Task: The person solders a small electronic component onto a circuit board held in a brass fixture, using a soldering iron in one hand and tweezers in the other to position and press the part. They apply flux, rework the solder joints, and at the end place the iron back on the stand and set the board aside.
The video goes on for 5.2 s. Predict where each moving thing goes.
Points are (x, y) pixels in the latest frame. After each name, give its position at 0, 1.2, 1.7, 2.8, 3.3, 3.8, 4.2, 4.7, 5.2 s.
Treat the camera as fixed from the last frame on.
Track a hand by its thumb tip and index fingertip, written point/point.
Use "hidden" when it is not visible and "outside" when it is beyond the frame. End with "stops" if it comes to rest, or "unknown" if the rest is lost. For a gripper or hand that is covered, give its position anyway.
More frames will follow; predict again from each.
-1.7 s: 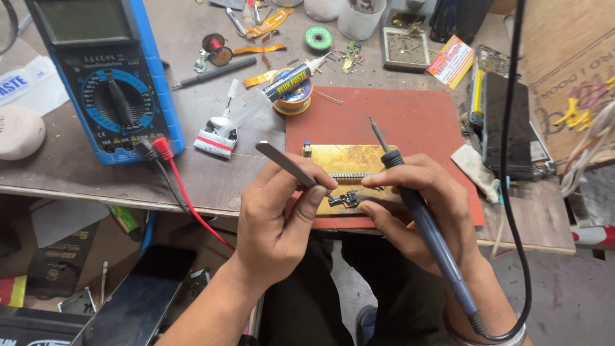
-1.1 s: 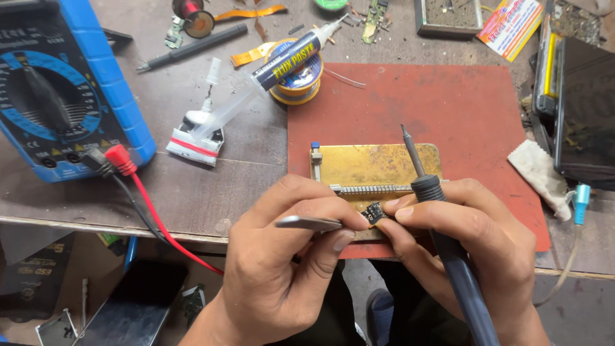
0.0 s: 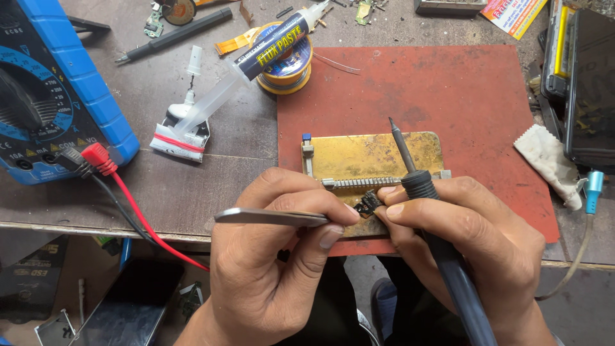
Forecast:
soldering iron with blue-grey handle: (454, 269) (458, 286) (435, 297) (518, 316) outside outside outside stops
metal tweezers: (290, 219) (282, 226) (250, 232) (273, 232) (292, 212) (303, 220) (304, 218) (298, 209) (306, 210)
small black circuit board: (364, 207) (361, 217) (336, 225) (347, 229) (347, 239) (346, 228) stops
left hand: (343, 219)/(345, 208) (335, 228)/(341, 218) (301, 240)/(305, 230) (319, 240)/(321, 232) (321, 236)/(329, 229) (327, 238)/(340, 239) (326, 236)/(339, 237) (317, 232)/(330, 233) (325, 229)/(339, 229)
right hand: (386, 212)/(403, 200) (382, 223)/(404, 209) (362, 229)/(381, 215) (410, 273)/(434, 207) (404, 296)/(413, 272) (397, 297)/(401, 272) (398, 294)/(401, 269) (395, 290)/(402, 264) (399, 289)/(402, 263)

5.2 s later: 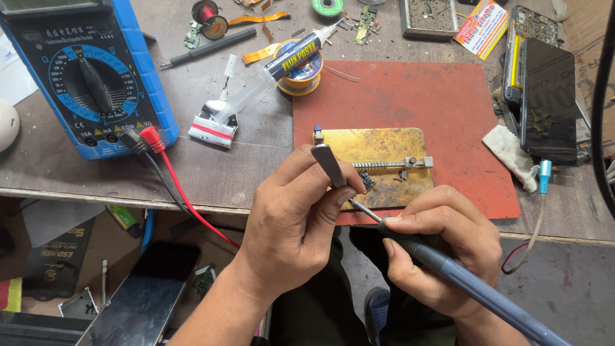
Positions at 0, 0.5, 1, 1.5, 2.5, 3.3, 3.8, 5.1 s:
soldering iron with blue-grey handle: (458, 273) (456, 273) (443, 273) (438, 273) (459, 255) (439, 233) (430, 223) (352, 218)
metal tweezers: (333, 172) (331, 171) (315, 167) (310, 167) (307, 158) (251, 138) (266, 147) (232, 134)
small black circuit board: (365, 184) (365, 184) (365, 184) (365, 184) (342, 172) (311, 169) (308, 165) (291, 164)
left hand: (345, 186)/(355, 184) (341, 188)/(352, 185) (325, 184)/(338, 178) (321, 185)/(331, 180) (322, 174)/(331, 171) (283, 160)/(291, 157) (292, 158)/(300, 153) (262, 154)/(270, 148)
right hand: (392, 243)/(394, 219) (391, 244)/(394, 220) (381, 243)/(383, 219) (376, 241)/(378, 217) (393, 228)/(400, 207) (378, 208)/(399, 172) (373, 196)/(389, 174) (306, 175)/(313, 147)

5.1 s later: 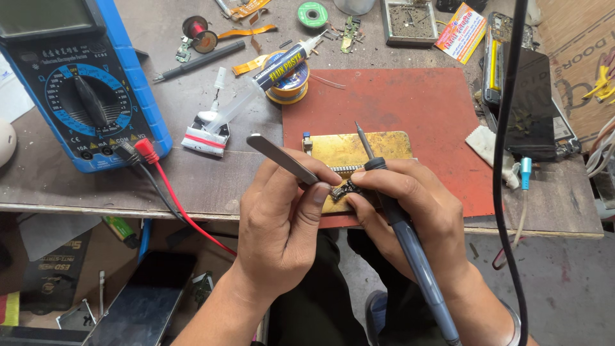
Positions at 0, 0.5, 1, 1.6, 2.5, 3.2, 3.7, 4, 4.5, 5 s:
soldering iron with blue-grey handle: (407, 238) (441, 238) (456, 244) (453, 245) (451, 246) (464, 247) (445, 251) (442, 250) (434, 254) (430, 256)
metal tweezers: (292, 165) (310, 177) (315, 172) (316, 175) (316, 177) (307, 180) (300, 179) (299, 180) stops
small black circuit board: (346, 189) (355, 190) (358, 188) (359, 188) (358, 188) (347, 187) (339, 189) stops
left hand: (321, 182)/(329, 176) (338, 183)/(343, 174) (339, 181)/(346, 176) (340, 182)/(347, 176) (337, 182)/(344, 180) (326, 185)/(335, 183) (318, 184)/(327, 181) (318, 185)/(326, 182) (314, 186)/(325, 183) (314, 188)/(323, 187)
right hand: (355, 197)/(367, 172) (390, 191)/(397, 174) (401, 196)/(408, 172) (398, 196)/(405, 172) (396, 196)/(403, 172) (386, 210)/(398, 193) (373, 210)/(384, 198) (368, 210)/(382, 199) (366, 213)/(379, 201) (363, 214)/(375, 204)

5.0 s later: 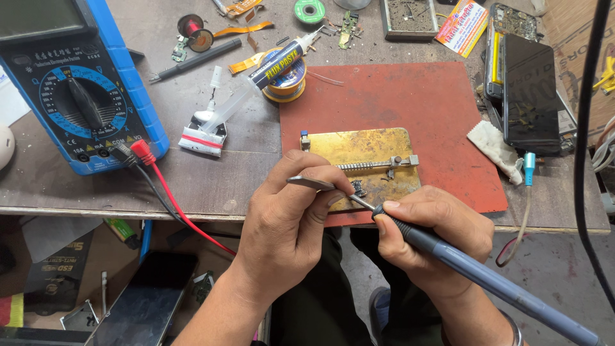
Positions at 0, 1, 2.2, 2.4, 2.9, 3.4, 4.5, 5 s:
soldering iron with blue-grey handle: (452, 256) (460, 255) (473, 255) (476, 253) (432, 237) (422, 235) (474, 238) (478, 250)
metal tweezers: (317, 185) (323, 185) (321, 184) (317, 182) (278, 159) (285, 158) (311, 172) (321, 171)
small black circuit board: (357, 189) (357, 189) (357, 189) (362, 194) (354, 191) (354, 188) (368, 182) (372, 180)
left hand: (334, 188)/(343, 188) (337, 191)/(349, 188) (338, 190)/(348, 187) (338, 190)/(348, 187) (320, 174)/(325, 169) (323, 172)/(329, 167) (347, 179)/(351, 172) (353, 178)/(357, 173)
right hand: (381, 214)/(394, 203) (387, 214)/(402, 204) (401, 211)/(414, 200) (404, 210)/(420, 195) (373, 198)/(382, 171) (364, 196)/(376, 172) (412, 205)/(424, 167) (413, 212)/(418, 196)

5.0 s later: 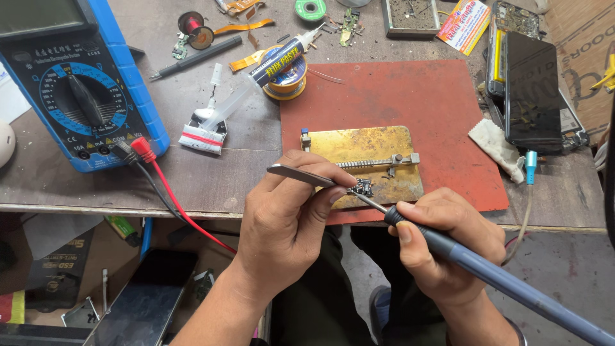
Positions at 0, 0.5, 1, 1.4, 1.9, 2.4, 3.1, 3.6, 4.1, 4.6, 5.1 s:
metal tweezers: (309, 179) (313, 176) (320, 174) (321, 175) (321, 175) (317, 177) stops

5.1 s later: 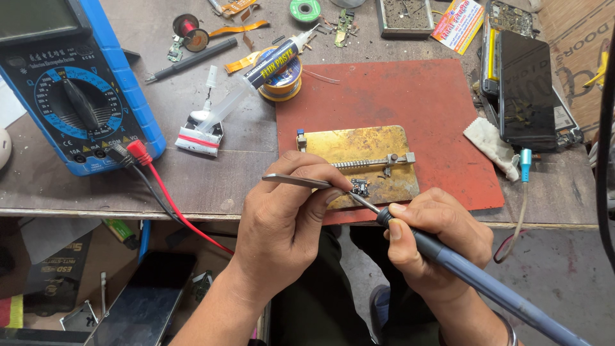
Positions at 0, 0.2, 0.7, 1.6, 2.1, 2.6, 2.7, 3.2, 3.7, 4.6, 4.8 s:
soldering iron with blue-grey handle: (451, 261) (451, 262) (452, 263) (468, 261) (474, 252) (409, 240) (411, 239) (418, 236) (458, 254) (477, 236) (477, 237)
metal tweezers: (305, 183) (306, 183) (305, 183) (308, 184) (282, 177) (281, 173) (282, 172) (285, 175) (302, 184) (310, 184) (310, 184)
left hand: (334, 187)/(340, 184) (335, 187)/(339, 185) (335, 187)/(342, 182) (338, 188)/(344, 186) (326, 183)/(329, 179) (319, 180)/(322, 170) (321, 181)/(322, 171) (323, 182)/(327, 175) (331, 194)/(338, 189) (337, 193)/(341, 190) (337, 193)/(341, 188)
right hand: (396, 216)/(402, 209) (395, 216)/(402, 210) (395, 217)/(402, 210) (408, 215)/(413, 204) (412, 208)/(420, 190) (353, 203)/(371, 181) (359, 196)/(371, 178) (360, 191)/(372, 173) (385, 210)/(394, 193) (397, 217)/(406, 197) (396, 218)/(405, 198)

